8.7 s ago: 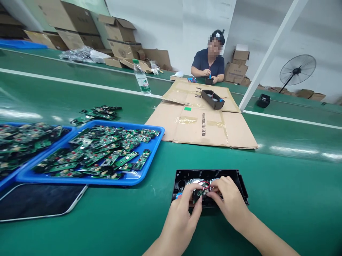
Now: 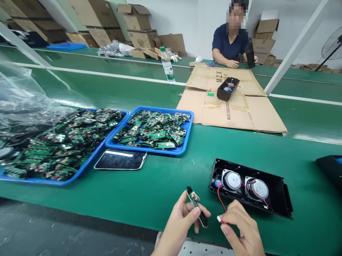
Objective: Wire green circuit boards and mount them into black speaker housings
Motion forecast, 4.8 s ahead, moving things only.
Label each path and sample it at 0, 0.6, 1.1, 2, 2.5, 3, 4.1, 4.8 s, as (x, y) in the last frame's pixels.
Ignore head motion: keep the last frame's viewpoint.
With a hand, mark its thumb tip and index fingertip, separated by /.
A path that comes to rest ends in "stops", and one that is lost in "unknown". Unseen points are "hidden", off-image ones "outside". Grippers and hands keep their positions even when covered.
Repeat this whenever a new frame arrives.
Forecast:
green circuit board: (197, 207) (195, 204) (197, 207) (193, 203) (194, 211) (196, 201) (202, 211) (232, 212)
left hand: (203, 203)/(196, 199) (205, 204)/(189, 207) (206, 201)/(192, 205) (199, 193)/(194, 201) (199, 218)/(206, 201) (197, 198)/(197, 190) (210, 215)/(209, 193) (241, 216)/(232, 203)
right hand: (225, 224)/(221, 227) (221, 224)/(216, 228) (221, 223)/(216, 227) (220, 223)/(216, 227) (221, 223)/(216, 226) (222, 216)/(217, 220) (216, 219)/(208, 213) (267, 193)/(267, 196)

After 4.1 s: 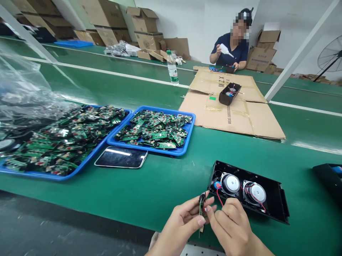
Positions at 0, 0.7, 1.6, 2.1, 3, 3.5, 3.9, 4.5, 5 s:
green circuit board: (202, 212) (217, 219) (218, 186) (220, 185) (223, 189) (222, 193) (221, 189) (221, 181) (222, 183)
left hand: (210, 215)/(208, 194) (240, 217)/(231, 206) (240, 186)/(237, 177) (235, 188)/(237, 177) (236, 193)/(241, 181) (237, 189)/(246, 184) (239, 188)/(246, 186) (236, 183)/(236, 173) (239, 186)/(241, 177)
right hand: (216, 219)/(207, 213) (266, 197)/(265, 200) (246, 187)/(242, 185) (245, 190)/(238, 190) (243, 186)/(240, 195) (240, 190)/(240, 192) (243, 190)/(240, 186) (252, 188)/(249, 193) (244, 189)/(238, 191)

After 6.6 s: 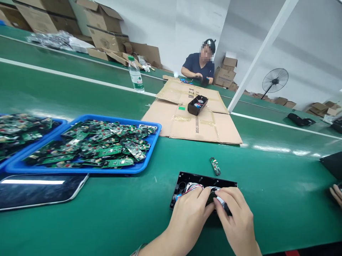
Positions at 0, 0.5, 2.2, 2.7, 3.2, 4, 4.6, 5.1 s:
green circuit board: (213, 196) (215, 194) (274, 193) stops
black speaker housing: (205, 82) (205, 82) (175, 95) hidden hidden (192, 204) stops
green circuit board: (215, 166) (215, 166) (215, 166) (228, 172) (247, 181) outside (108, 225) (103, 227)
left hand: (207, 197)/(209, 197) (207, 195)/(212, 185) (172, 102)/(172, 99) unknown

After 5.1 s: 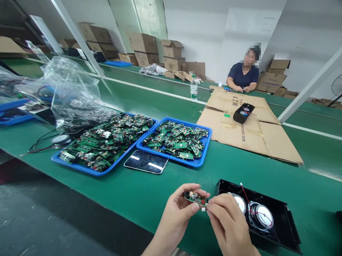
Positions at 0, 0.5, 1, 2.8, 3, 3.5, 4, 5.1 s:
green circuit board: (196, 198) (197, 191) (208, 198) (229, 223) (239, 213) (240, 204) (239, 204) (240, 209)
left hand: (202, 200)/(197, 187) (200, 192)/(193, 186) (213, 201)/(206, 194) (244, 222)/(229, 213) (251, 217)/(240, 208) (248, 208)/(242, 199) (245, 207)/(241, 197) (246, 209)/(247, 202)
right hand: (213, 211)/(206, 213) (219, 205)/(216, 211) (221, 201)/(217, 208) (267, 215)/(269, 221) (262, 213)/(256, 211) (262, 202)/(258, 205) (259, 206)/(253, 210) (254, 212)/(253, 223)

